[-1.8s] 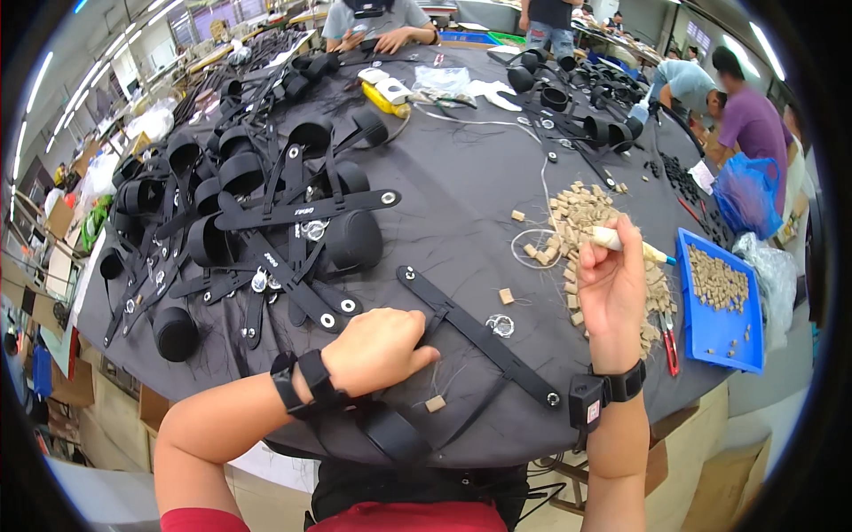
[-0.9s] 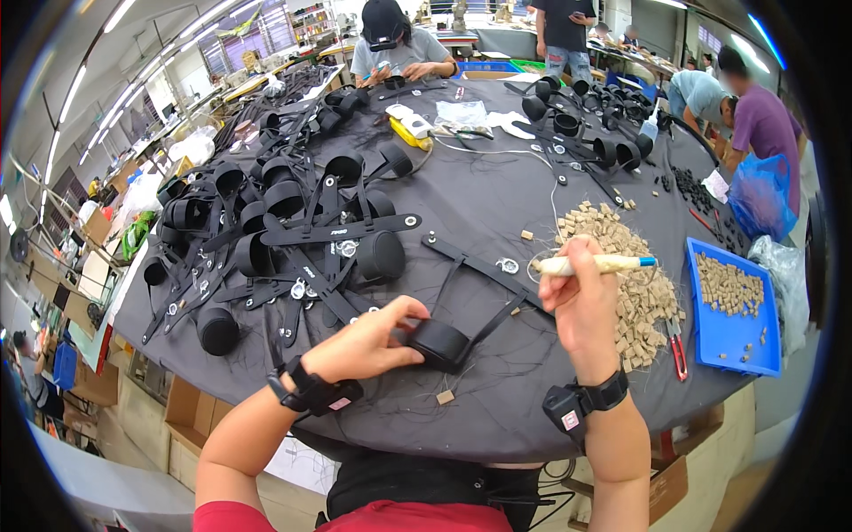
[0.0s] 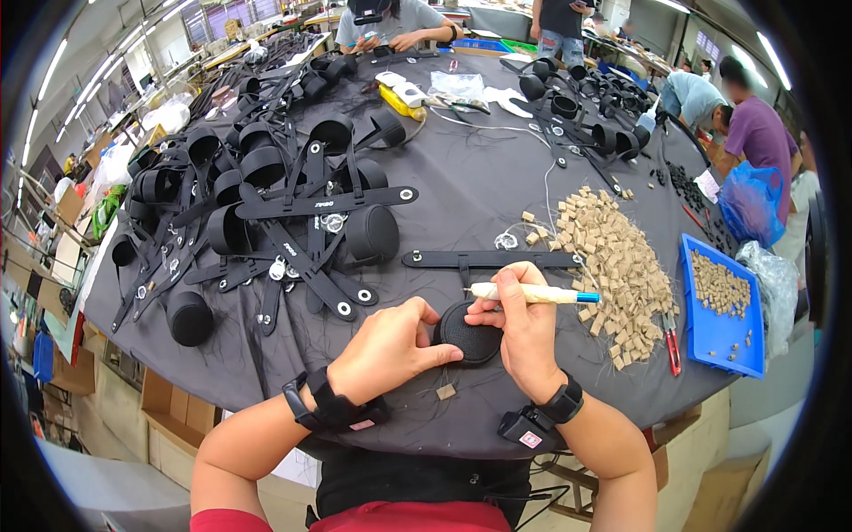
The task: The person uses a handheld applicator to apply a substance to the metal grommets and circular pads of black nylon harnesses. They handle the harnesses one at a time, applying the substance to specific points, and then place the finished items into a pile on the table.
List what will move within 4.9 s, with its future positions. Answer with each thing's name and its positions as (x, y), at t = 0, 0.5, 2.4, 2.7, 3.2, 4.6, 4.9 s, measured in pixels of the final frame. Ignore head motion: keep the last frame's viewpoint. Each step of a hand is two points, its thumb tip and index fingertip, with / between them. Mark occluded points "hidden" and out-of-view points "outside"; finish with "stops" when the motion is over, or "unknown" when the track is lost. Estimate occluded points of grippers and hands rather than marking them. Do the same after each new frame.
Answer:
cream applicator pen with blue end: (532, 293) (531, 294) (521, 303) (520, 303) (520, 304) hidden (519, 309)
left hand: (457, 357)/(428, 319) (451, 356)/(449, 298) (436, 311)/(433, 313) stops
right hand: (503, 269)/(495, 281) (497, 269)/(494, 280) (471, 288)/(477, 304) stops

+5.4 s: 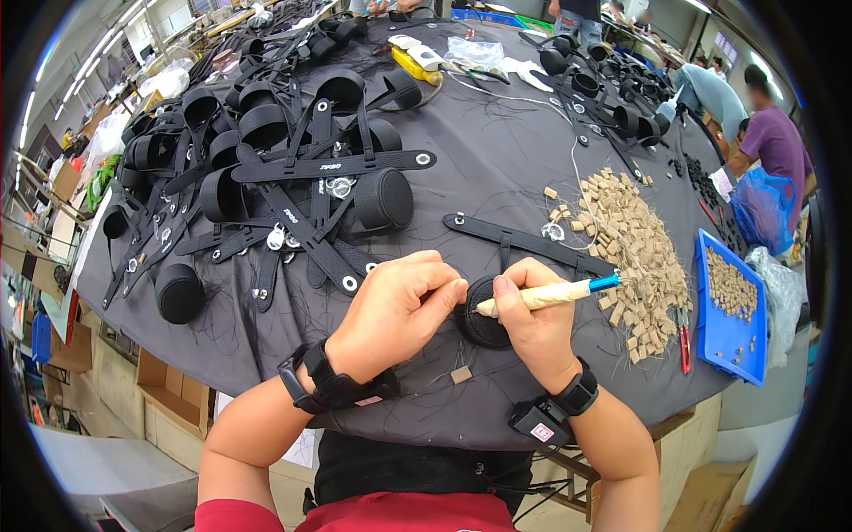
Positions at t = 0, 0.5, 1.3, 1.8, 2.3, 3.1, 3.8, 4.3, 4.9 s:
cream applicator pen with blue end: (546, 295) (549, 294) (552, 293) (639, 248) (657, 257) (591, 348) (574, 317) (609, 295) (601, 302)
black harness with round cup and straps: (489, 313) (489, 313) (489, 312) (487, 311) (470, 325) (465, 346) (457, 339) (463, 328) (472, 336)
left hand: (457, 290)/(455, 294) (455, 283)/(452, 293) (436, 269)/(438, 270) (493, 334)/(465, 283) (423, 362)/(458, 316) (453, 389)/(438, 367) (433, 321)/(435, 297) (441, 310)/(450, 303) (476, 333)/(489, 315)
right hand: (493, 281)/(497, 296) (497, 279)/(501, 296) (503, 276)/(506, 292) (638, 220)/(626, 246) (655, 227)/(638, 247) (537, 330)/(541, 326) (549, 313)/(529, 340) (622, 257)/(594, 301) (600, 298)/(573, 322)

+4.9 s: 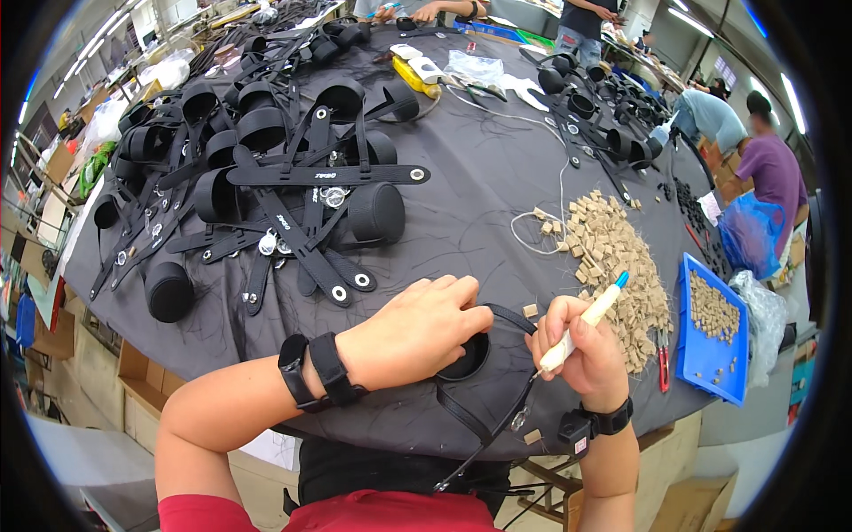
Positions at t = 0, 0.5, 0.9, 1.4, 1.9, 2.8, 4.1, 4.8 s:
cream applicator pen with blue end: (583, 323) (583, 324) (570, 335) (537, 375) (496, 386) (495, 386) (560, 384) (498, 337)
black harness with round cup and straps: (457, 350) (454, 363) (451, 362) (445, 363) (443, 365) (443, 367) (448, 364) (441, 363)
left hand: (460, 346)/(474, 330) (455, 340)/(469, 331) (446, 334)/(450, 327) (435, 327)/(434, 324) (442, 322)/(440, 325) (448, 326)/(447, 326) (372, 264)/(385, 242) (403, 363)/(418, 329)
right hand: (583, 320)/(555, 341) (573, 324)/(551, 339) (526, 340)/(526, 347) (481, 368)/(492, 355) (469, 380)/(472, 357) (469, 384)/(472, 356) (533, 376)/(548, 355) (488, 338)/(480, 317)

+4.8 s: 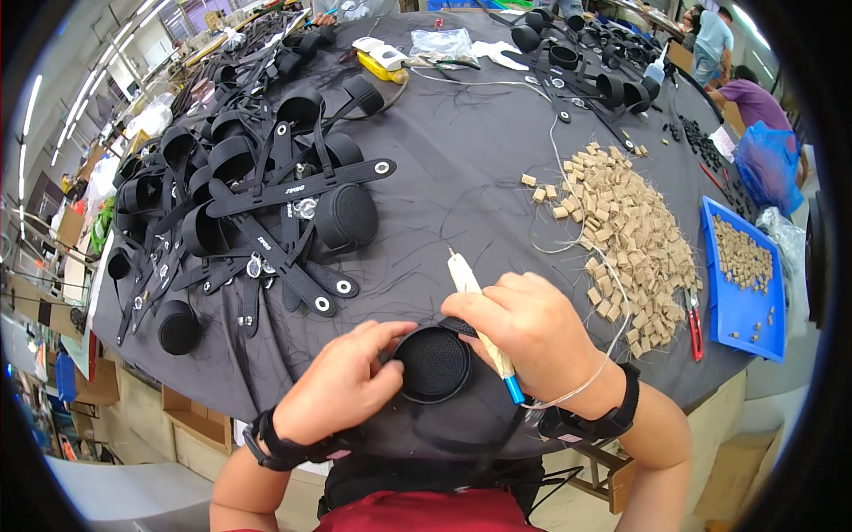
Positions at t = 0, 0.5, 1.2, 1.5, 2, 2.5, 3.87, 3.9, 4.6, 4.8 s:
cream applicator pen with blue end: (486, 330) (482, 329) (513, 319) (582, 284) (571, 184) (606, 209) (516, 320) (516, 322) (504, 340) (501, 344)
black harness with round cup and straps: (431, 363) (423, 359) (492, 330) (560, 244) (555, 238) (537, 296) (439, 342) stops
left hand: (396, 366)/(410, 328) (415, 347)/(406, 332) (469, 315)/(491, 260) (546, 266)/(579, 174) (558, 234)/(550, 201) (505, 274)/(490, 275) (407, 342)/(411, 330) (412, 339)/(414, 328) (433, 303)/(411, 301) (435, 302)/(410, 302)
right hand: (476, 332)/(462, 310) (458, 333)/(453, 306) (494, 330)/(431, 289) (545, 275)/(425, 238) (545, 168)/(422, 123) (560, 225)/(531, 174) (481, 318)/(483, 310) (479, 320)/(482, 311) (475, 344)/(471, 318) (476, 348)/(468, 320)

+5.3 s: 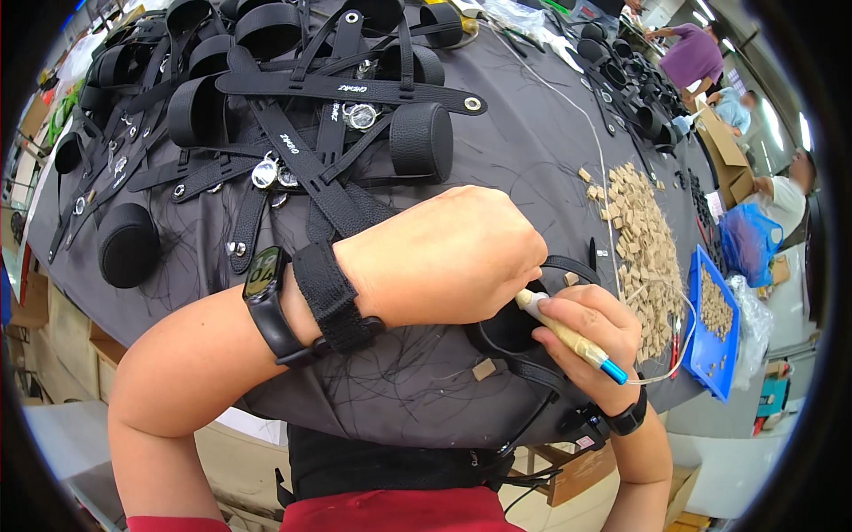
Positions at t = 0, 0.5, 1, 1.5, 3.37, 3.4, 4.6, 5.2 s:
cream applicator pen with blue end: (570, 336) (572, 336) (570, 336) (569, 337) (729, 287) (727, 290) (688, 289) (693, 288)
black harness with round cup and straps: (506, 323) (508, 324) (508, 324) (509, 325) (560, 190) (578, 156) (587, 70) (587, 70)
black harness with round cup and straps: (421, 142) (421, 142) (421, 142) (421, 142) (421, 142) (421, 142) (421, 142) (434, 71)
left hand: (524, 274)/(494, 269) (522, 275)/(491, 270) (518, 277)/(491, 273) (518, 281)/(490, 275) (570, 219)/(574, 187) (587, 180)/(590, 151) (369, 65)/(366, 40) (321, 96)/(336, 52)
right hand: (533, 334)/(544, 305) (534, 333)/(546, 303) (536, 333)/(546, 303) (532, 334)/(542, 305) (722, 283)/(727, 267) (723, 285)/(728, 270) (676, 276)/(684, 269) (685, 274)/(695, 264)

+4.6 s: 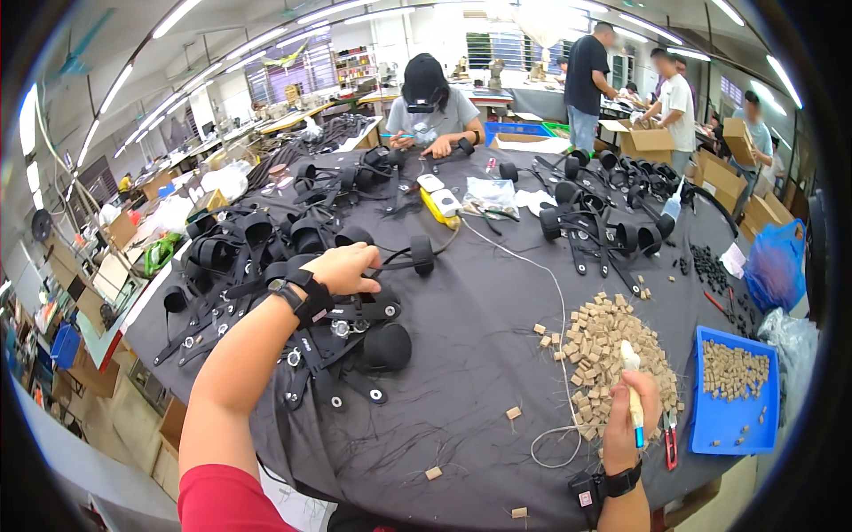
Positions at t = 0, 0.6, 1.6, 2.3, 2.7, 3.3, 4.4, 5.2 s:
cream applicator pen with blue end: (634, 392) (639, 390) (640, 375) (639, 382) (642, 391) (552, 455) (524, 443) (519, 447)
black harness with round cup and straps: hidden hidden (351, 219) (335, 286) (344, 318) (418, 361) stops
black harness with round cup and straps: (386, 346) (378, 313) (383, 343) stops
left hand: (374, 286)/(371, 267) (342, 314)/(348, 287) (329, 230)/(321, 219) (334, 324)/(327, 316) (387, 409)/(392, 386) (397, 503)/(407, 471) (447, 456)/(444, 454) (447, 453)/(441, 456)
right hand: (618, 386)/(625, 377) (627, 381)/(632, 369) (632, 364)/(634, 353) (631, 375)/(631, 366) (632, 379)/(631, 377) (533, 455)/(531, 444) (493, 435)/(495, 440) (488, 442)/(491, 443)

